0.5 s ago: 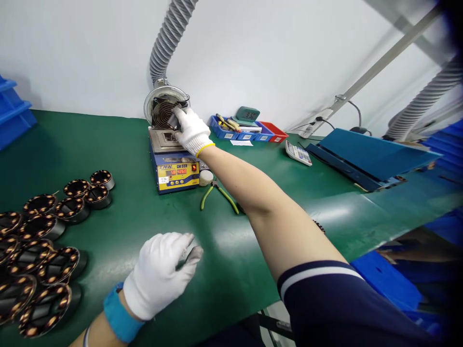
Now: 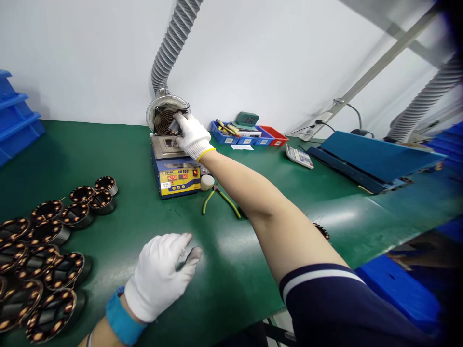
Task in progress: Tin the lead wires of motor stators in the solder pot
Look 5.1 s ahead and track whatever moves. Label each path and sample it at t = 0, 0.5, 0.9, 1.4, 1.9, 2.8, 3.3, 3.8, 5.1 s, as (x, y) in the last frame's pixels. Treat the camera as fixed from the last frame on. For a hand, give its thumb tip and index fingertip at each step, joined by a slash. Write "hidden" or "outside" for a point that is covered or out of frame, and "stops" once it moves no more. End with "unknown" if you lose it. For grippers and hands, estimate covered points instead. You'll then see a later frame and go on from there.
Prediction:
copper-wound motor stator: (177, 124) (156, 202) (166, 237) (178, 129) (175, 136) (178, 130) (259, 186) (333, 238) (339, 240)
copper-wound motor stator: (102, 201) (102, 201) (102, 201) (101, 206) (146, 217) (149, 221) (153, 223) (158, 226) (191, 221)
left hand: (193, 251)/(191, 239) (170, 227)/(148, 205) (181, 239)/(168, 206) (143, 210)/(112, 197) (160, 215)/(146, 211) (156, 221)/(145, 209) unknown

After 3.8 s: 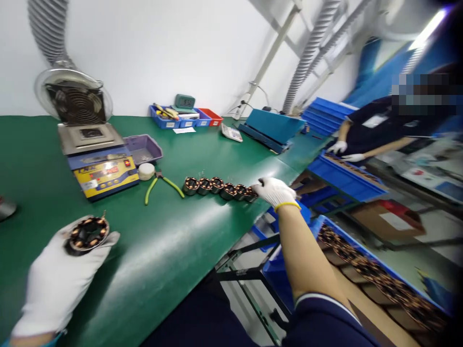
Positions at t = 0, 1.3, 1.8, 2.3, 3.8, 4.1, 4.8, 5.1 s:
copper-wound motor stator: (88, 235) (124, 215) (125, 213) (129, 210) (81, 111) (67, 104) (57, 254) (80, 139)
left hand: (110, 236)/(93, 222) (110, 228)/(112, 240) (115, 238)/(93, 226) (110, 236)/(104, 238) (127, 251)/(125, 242) (119, 240)/(109, 226) (94, 248)/(85, 219) (48, 226)/outside
right hand: (253, 184)/(256, 183) (124, 229)/(131, 197) (123, 226)/(131, 193) (125, 223)/(135, 190) (93, 121)/(80, 106) (74, 120)/(71, 92) (66, 243)/(81, 245) (85, 146)/(88, 128)

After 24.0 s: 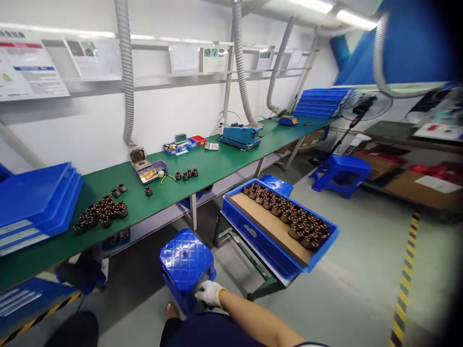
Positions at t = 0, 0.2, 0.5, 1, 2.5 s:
copper-wound motor stator: (148, 192) (148, 192) (148, 192) (152, 193) (163, 186)
right hand: (199, 292)/(198, 297) (190, 246)/(190, 247) (174, 205)/(174, 203) (161, 186)/(158, 183) (164, 185)/(164, 180)

